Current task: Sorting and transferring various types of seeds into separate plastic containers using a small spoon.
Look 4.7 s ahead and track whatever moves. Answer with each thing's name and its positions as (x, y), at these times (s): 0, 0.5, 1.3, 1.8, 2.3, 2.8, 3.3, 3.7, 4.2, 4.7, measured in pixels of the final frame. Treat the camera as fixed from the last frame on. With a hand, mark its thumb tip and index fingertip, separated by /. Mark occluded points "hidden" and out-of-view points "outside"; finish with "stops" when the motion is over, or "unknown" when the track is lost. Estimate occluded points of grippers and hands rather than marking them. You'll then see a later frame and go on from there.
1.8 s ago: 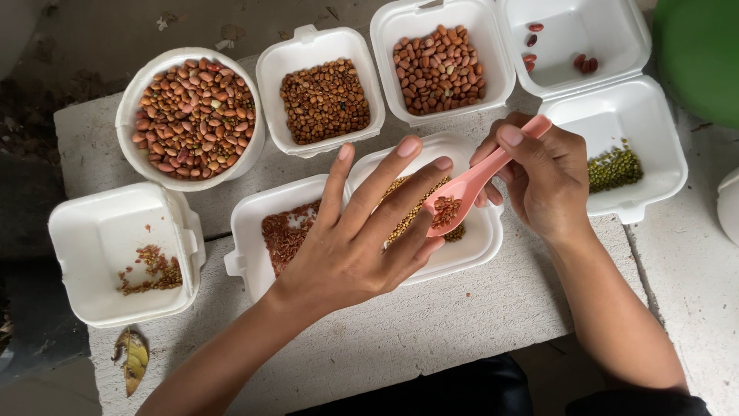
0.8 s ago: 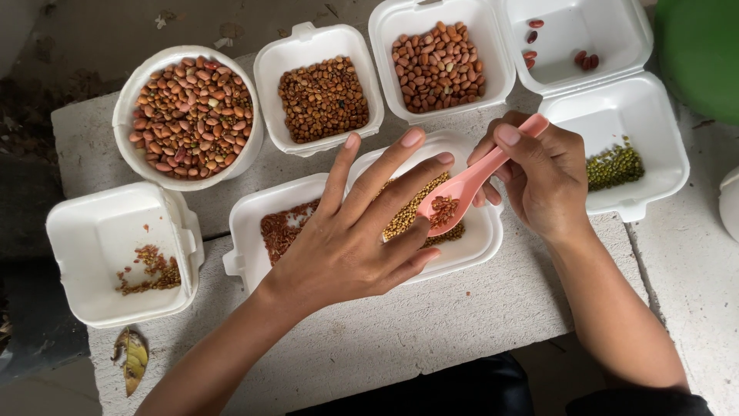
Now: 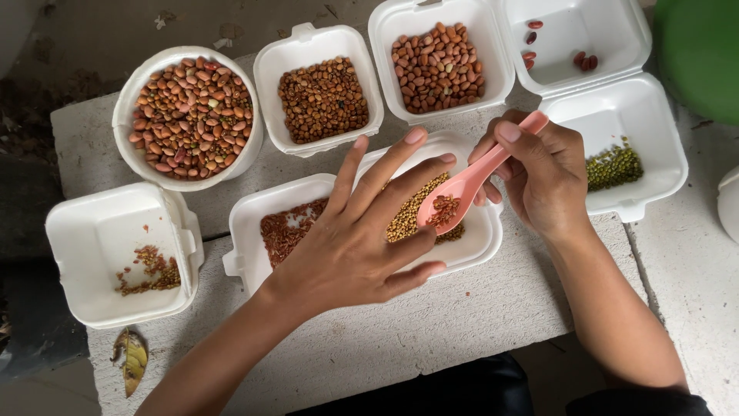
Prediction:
left hand: (448, 270)/(437, 232) (437, 242)/(435, 227) (435, 228)/(419, 226) (445, 250)/(420, 238) (448, 254)/(419, 237) (448, 249)/(432, 221) (446, 254)/(420, 232) (444, 248)/(431, 223) (444, 252)/(432, 242) (435, 235)/(431, 227)

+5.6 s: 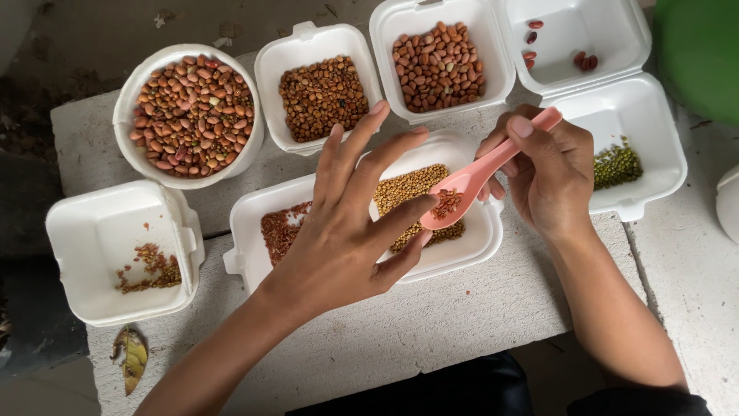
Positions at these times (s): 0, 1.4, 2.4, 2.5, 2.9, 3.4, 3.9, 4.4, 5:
small pink plastic spoon: (483, 169) (364, 192) (371, 193) (371, 193) (370, 192) (368, 195) (386, 183) (444, 115) (417, 161)
left hand: (429, 230)/(434, 203) (314, 261)/(307, 244) (317, 272)/(313, 255) (316, 273)/(313, 258) (315, 263)/(309, 255) (317, 261)/(314, 252) (330, 255)/(324, 262) (377, 229)/(409, 230) (371, 229)/(364, 217)
right hand: (513, 124)/(492, 164) (383, 149)/(364, 175) (390, 150)/(373, 176) (389, 150)/(374, 178) (389, 151)/(374, 177) (387, 154)/(370, 179) (405, 132)/(391, 170) (478, 61)/(453, 106) (444, 112)/(423, 145)

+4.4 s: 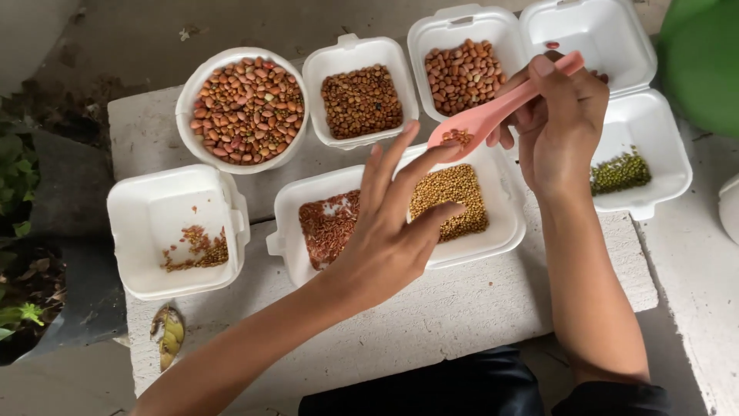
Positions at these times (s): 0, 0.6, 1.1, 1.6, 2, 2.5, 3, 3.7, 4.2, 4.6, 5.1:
small pink plastic spoon: (497, 111) (470, 149) (457, 162) (452, 164) (449, 165) (455, 159) (535, 114) (488, 153) (485, 156) (486, 156) (503, 123)
left hand: (425, 210)/(472, 200) (423, 207)/(422, 194) (421, 206)/(416, 206) (419, 211)/(412, 212) (411, 208)/(410, 209) (406, 191)/(406, 196) (490, 209)/(466, 213) (438, 207)/(441, 206) (432, 220)/(434, 209) (451, 212)/(445, 216) (449, 217)/(470, 214)
right hand: (534, 65)/(506, 103) (501, 106)/(476, 135) (484, 118)/(464, 146) (475, 123)/(456, 150) (472, 126)/(452, 152) (481, 118)/(457, 142) (582, 65)/(545, 109) (514, 101)/(495, 132) (504, 104)/(486, 137) (502, 101)/(490, 139) (538, 78)/(515, 117)

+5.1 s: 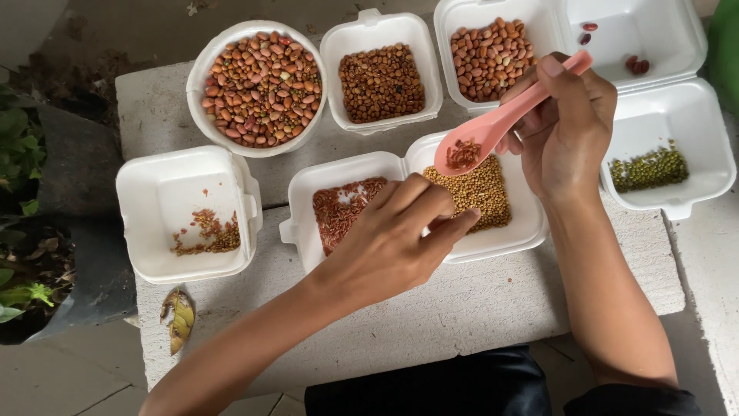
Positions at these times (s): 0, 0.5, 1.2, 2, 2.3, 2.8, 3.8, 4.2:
small pink plastic spoon: (503, 117) (447, 156) (428, 168) (425, 173) (424, 172) (423, 175) (410, 185) (408, 186)
left hand: (446, 215)/(468, 213) (396, 217)/(394, 192) (372, 231)/(371, 211) (368, 234)/(367, 214) (374, 238)/(370, 215) (376, 243)/(376, 216) (367, 228)/(362, 225) (366, 228)/(359, 227)
right hand: (541, 67)/(515, 110) (476, 115)/(450, 136) (456, 134)/(431, 153) (459, 141)/(438, 166) (459, 143)/(441, 169) (456, 143)/(430, 163) (444, 152)/(425, 180) (442, 152)/(426, 181)

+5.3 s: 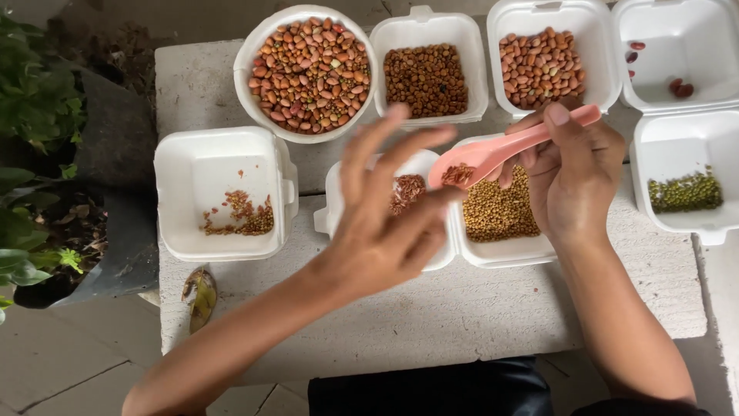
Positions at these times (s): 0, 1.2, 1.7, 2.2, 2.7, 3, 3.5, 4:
small pink plastic spoon: (503, 148) (476, 171) (503, 146) (482, 165) (478, 168) (478, 166) (485, 167) (471, 221)
left hand: (446, 200)/(468, 187) (421, 214)/(406, 220) (493, 221)/(499, 187) (442, 186)/(429, 185) (444, 180)/(416, 194) (420, 171)/(434, 148) (432, 170)/(411, 177) (392, 119)/(389, 142)
right hand: (552, 111)/(532, 167) (514, 134)/(482, 159) (549, 113)/(515, 134) (525, 129)/(493, 150) (517, 131)/(488, 155) (520, 131)/(487, 151) (526, 129)/(492, 150) (503, 184)/(478, 208)

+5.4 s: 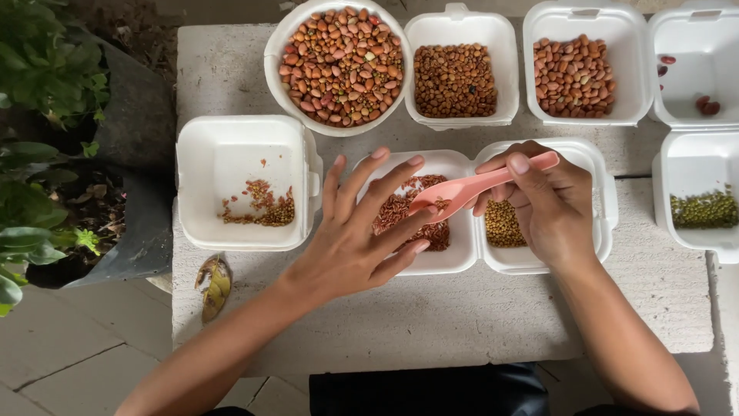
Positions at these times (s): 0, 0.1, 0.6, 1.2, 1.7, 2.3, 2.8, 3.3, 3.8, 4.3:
left hand: (425, 244)/(435, 210) (422, 241)/(428, 209) (423, 243)/(428, 210) (426, 244)/(428, 208) (430, 250)/(431, 209) (428, 250)/(428, 218) (426, 253)/(426, 210) (426, 251)/(422, 211) (428, 255)/(412, 223) (429, 258)/(423, 225)

